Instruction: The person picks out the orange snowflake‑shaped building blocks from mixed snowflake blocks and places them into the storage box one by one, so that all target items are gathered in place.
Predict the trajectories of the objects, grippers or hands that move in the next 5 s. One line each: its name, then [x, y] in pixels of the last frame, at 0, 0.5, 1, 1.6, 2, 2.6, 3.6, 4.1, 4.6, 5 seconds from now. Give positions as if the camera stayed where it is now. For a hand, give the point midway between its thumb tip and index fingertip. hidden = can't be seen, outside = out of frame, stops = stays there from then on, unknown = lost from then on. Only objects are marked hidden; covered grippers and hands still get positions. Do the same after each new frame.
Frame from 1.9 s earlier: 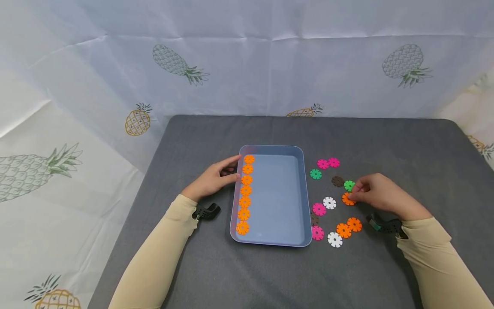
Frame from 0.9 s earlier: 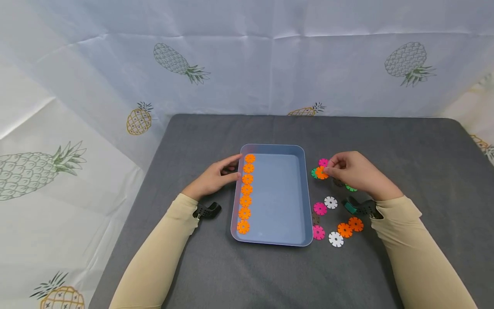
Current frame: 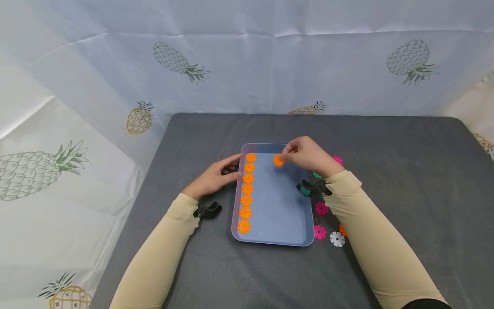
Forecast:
orange snowflake block: [279, 160] [264, 159] stops
right hand: [283, 159] [266, 158] [266, 161] [270, 161] [269, 160] [270, 160] [282, 157] [300, 171] [316, 187] [329, 208]

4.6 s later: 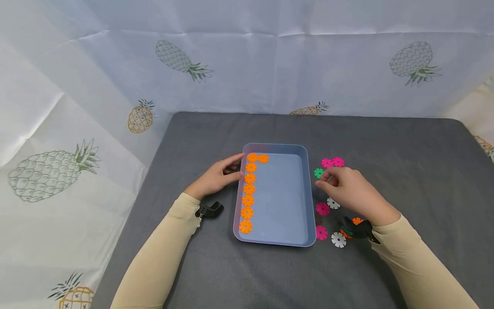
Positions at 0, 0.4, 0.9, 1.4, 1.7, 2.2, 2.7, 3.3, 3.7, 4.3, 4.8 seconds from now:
orange snowflake block: [347, 233] [347, 233] [347, 233] [347, 230] [349, 230] [352, 230] [351, 229] [330, 206] [315, 191] [292, 178] [276, 166]
right hand: [319, 188] [333, 209] [341, 233] [343, 237] [347, 237] [351, 236] [355, 231] [335, 208] [320, 193] [296, 177] [282, 165]

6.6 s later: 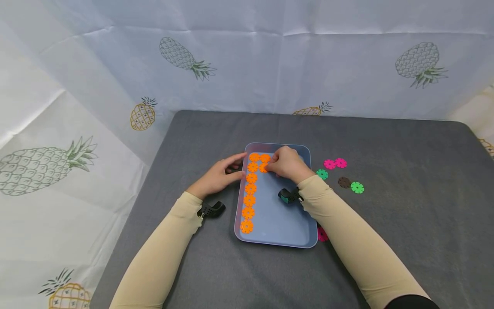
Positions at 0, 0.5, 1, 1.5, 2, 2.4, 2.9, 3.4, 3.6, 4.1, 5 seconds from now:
right hand: [269, 170] [270, 170] [277, 169] [282, 173] [293, 178] [301, 185] [319, 187] [340, 197] [344, 207] [355, 226] [356, 227]

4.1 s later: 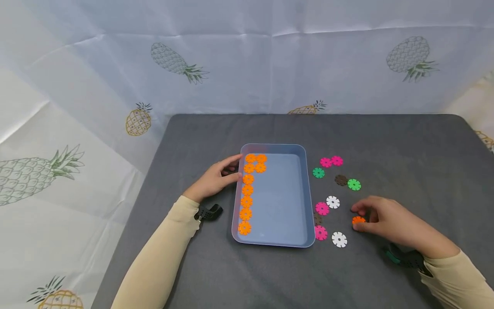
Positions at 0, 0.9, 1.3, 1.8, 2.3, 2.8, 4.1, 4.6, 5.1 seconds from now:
orange snowflake block: [359, 223] [356, 226] [345, 220] [328, 208] [305, 192] [278, 179] [259, 177] stops
right hand: [355, 224] [355, 225] [350, 220] [334, 209] [313, 193] [286, 179] [268, 180] [266, 182] [267, 186]

